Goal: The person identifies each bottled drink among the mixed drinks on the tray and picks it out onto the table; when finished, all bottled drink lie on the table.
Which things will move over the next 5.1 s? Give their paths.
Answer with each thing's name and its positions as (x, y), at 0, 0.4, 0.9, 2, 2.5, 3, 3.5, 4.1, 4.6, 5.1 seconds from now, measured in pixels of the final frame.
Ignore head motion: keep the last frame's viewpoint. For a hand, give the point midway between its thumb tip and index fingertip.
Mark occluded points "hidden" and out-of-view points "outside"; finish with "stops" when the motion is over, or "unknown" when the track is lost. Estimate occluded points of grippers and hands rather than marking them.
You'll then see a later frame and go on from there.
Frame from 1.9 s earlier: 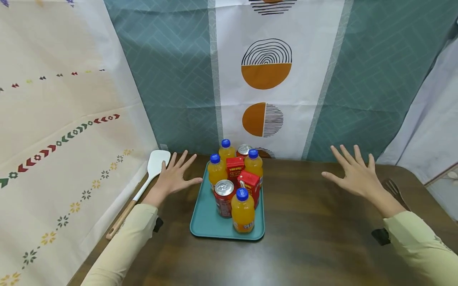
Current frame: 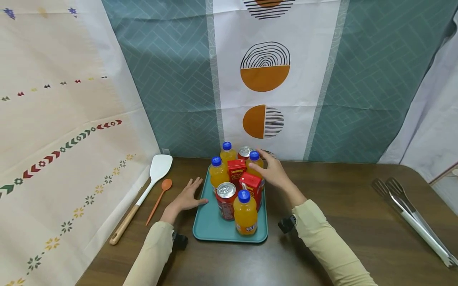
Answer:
orange soda bottle with blue cap: (255, 168) (255, 168) (255, 168) (258, 167) (261, 159) (298, 147) (332, 152) (338, 161) stops
right hand: (251, 157) (251, 158) (251, 159) (256, 157) (261, 143) (297, 129) (333, 133) (341, 144) stops

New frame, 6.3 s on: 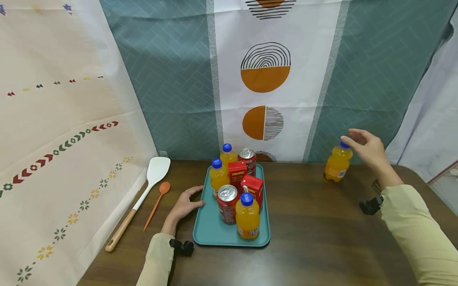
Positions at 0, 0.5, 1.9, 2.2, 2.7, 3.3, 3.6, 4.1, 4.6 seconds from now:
orange soda bottle with blue cap: (228, 157) (228, 157) (228, 157) (228, 157) (228, 157) (228, 157) (226, 158) (226, 150) (240, 124)
right hand: (346, 133) (321, 128) (232, 141) (226, 145) (222, 150) (223, 150) (222, 152) (219, 137) (237, 101)

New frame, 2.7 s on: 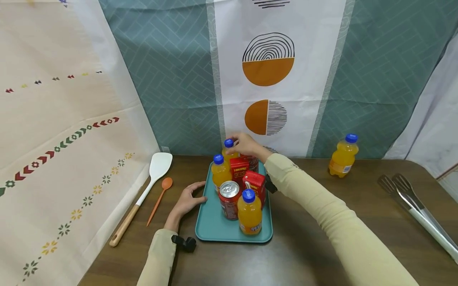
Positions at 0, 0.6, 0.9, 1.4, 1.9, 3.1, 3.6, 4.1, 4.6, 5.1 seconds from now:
orange soda bottle with blue cap: (230, 153) (230, 153) (228, 154) (228, 146) (242, 119) (301, 130) (309, 145) (312, 154) stops
right hand: (224, 146) (225, 146) (224, 148) (220, 133) (238, 96) (301, 108) (311, 124) (314, 136) stops

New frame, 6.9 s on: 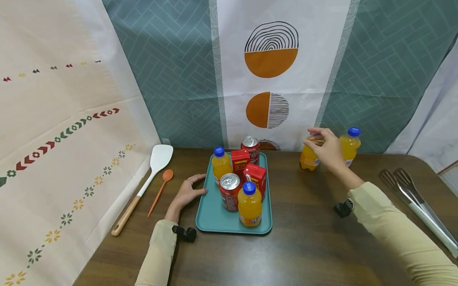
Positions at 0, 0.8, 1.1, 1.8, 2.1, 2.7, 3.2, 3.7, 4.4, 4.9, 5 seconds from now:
right hand: (304, 135) (272, 146) (262, 159) (251, 183) (248, 186) (244, 189) (244, 191) (244, 190) (247, 191) (250, 185) (251, 182)

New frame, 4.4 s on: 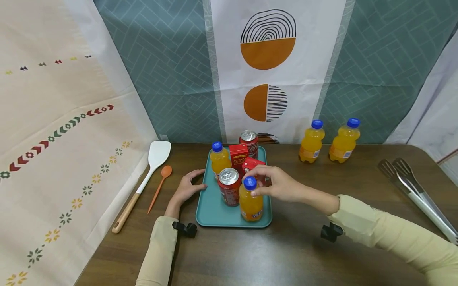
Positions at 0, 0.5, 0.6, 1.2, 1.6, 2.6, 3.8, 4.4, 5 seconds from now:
orange soda bottle with blue cap: (251, 201) (256, 198) (256, 195) (269, 182) (295, 178) (353, 170) (361, 168) stops
right hand: (245, 186) (248, 180) (249, 178) (266, 163) (295, 158) (360, 150) (368, 149) (369, 148) (375, 132)

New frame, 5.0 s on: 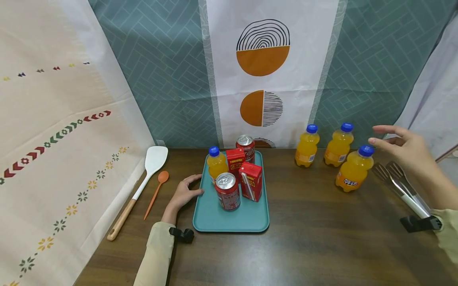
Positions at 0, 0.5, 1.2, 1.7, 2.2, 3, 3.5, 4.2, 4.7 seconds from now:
right hand: (367, 136) (338, 133) (270, 143) (240, 146) (220, 148) (211, 152) (209, 154) (209, 153) (210, 143)

